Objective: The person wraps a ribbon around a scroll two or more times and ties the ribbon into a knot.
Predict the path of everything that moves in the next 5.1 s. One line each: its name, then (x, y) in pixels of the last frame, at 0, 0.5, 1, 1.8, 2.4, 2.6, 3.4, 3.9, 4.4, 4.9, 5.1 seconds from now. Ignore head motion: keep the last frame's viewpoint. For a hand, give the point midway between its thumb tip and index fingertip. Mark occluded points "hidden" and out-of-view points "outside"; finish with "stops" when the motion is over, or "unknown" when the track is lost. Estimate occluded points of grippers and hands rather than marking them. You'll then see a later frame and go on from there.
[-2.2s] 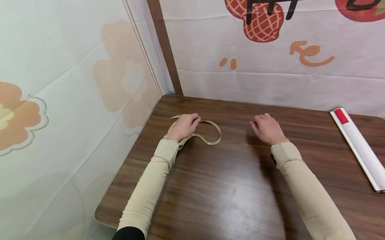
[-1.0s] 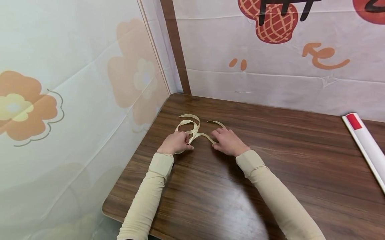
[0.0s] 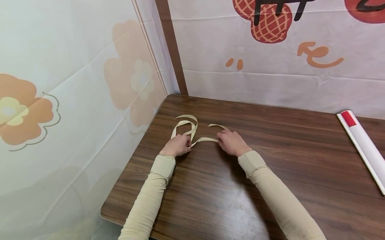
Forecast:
cream satin ribbon: (196, 141) (199, 144) (204, 142) (213, 143) (219, 143) (223, 143) (231, 142) (236, 145) (241, 148) (247, 151) (249, 151)
left hand: (182, 148) (183, 146) (185, 145) (186, 144) (183, 143) (183, 142) (176, 135) (169, 135) (159, 134) (155, 131) (155, 129)
right hand: (212, 141) (221, 137) (232, 137) (255, 142) (270, 146) (275, 147) (295, 153) (310, 157) (326, 165) (339, 169) (343, 168)

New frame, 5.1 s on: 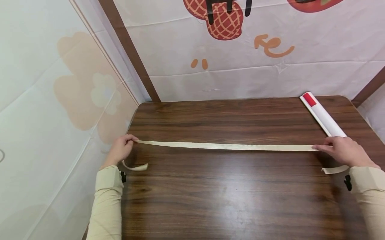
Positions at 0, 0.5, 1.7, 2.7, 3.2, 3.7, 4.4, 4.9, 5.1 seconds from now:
cream satin ribbon: (226, 147) (227, 144) (237, 148) (236, 147) (237, 147) (242, 147) stops
left hand: (127, 140) (125, 140) (127, 142) (126, 142) (130, 137) (160, 132) (169, 146) stops
right hand: (309, 149) (316, 145) (339, 146) (338, 144) (339, 139) (334, 131) (333, 136) unknown

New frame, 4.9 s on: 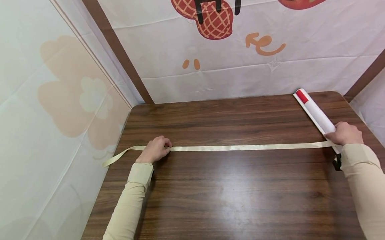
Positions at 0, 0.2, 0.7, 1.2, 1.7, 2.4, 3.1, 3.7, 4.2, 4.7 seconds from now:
white rolled scroll with red label: (323, 122) (323, 122) (331, 107) (367, 86) (362, 98) (298, 105) (252, 127) (239, 146) (238, 148) (235, 149)

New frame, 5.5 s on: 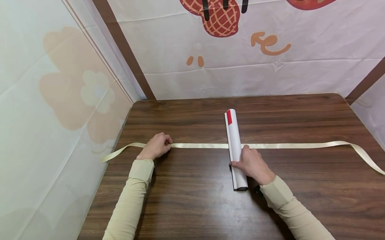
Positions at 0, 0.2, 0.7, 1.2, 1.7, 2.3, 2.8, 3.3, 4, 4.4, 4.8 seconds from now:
cream satin ribbon: (227, 146) (227, 146) (232, 149) (244, 145) (243, 146) (243, 147) (243, 147) (243, 148) (240, 148) (237, 150) (233, 151)
left hand: (163, 145) (163, 145) (161, 146) (154, 146) (150, 147) (149, 148) (149, 148) (148, 149) stops
right hand: (229, 160) (229, 160) (239, 150) (285, 144) (317, 143) (320, 145) (320, 147) (313, 142) (288, 124) (264, 119) (241, 119)

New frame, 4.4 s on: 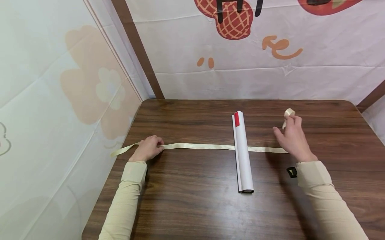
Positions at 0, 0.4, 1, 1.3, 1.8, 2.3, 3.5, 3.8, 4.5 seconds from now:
cream satin ribbon: (250, 149) (250, 149) (231, 148) (230, 148) (244, 132) (242, 133) stops
left hand: (155, 147) (155, 148) (155, 149) (155, 149) (154, 149) (154, 149) (155, 148) (157, 144) (175, 137)
right hand: (273, 122) (250, 121) (219, 113) (203, 119) (184, 130) (181, 134) (194, 139) (197, 138) (194, 136)

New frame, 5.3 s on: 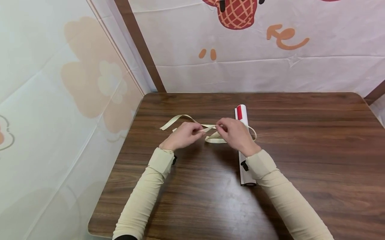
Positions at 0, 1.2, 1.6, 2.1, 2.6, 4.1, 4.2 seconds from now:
cream satin ribbon: (214, 137) (243, 125) (244, 125) (243, 130) (245, 133) stops
left hand: (196, 134) (191, 124) (192, 123) (184, 132) (182, 135) (207, 127) (212, 127)
right hand: (210, 127) (264, 106) (272, 105) (285, 109) (302, 116) (272, 133) (268, 137)

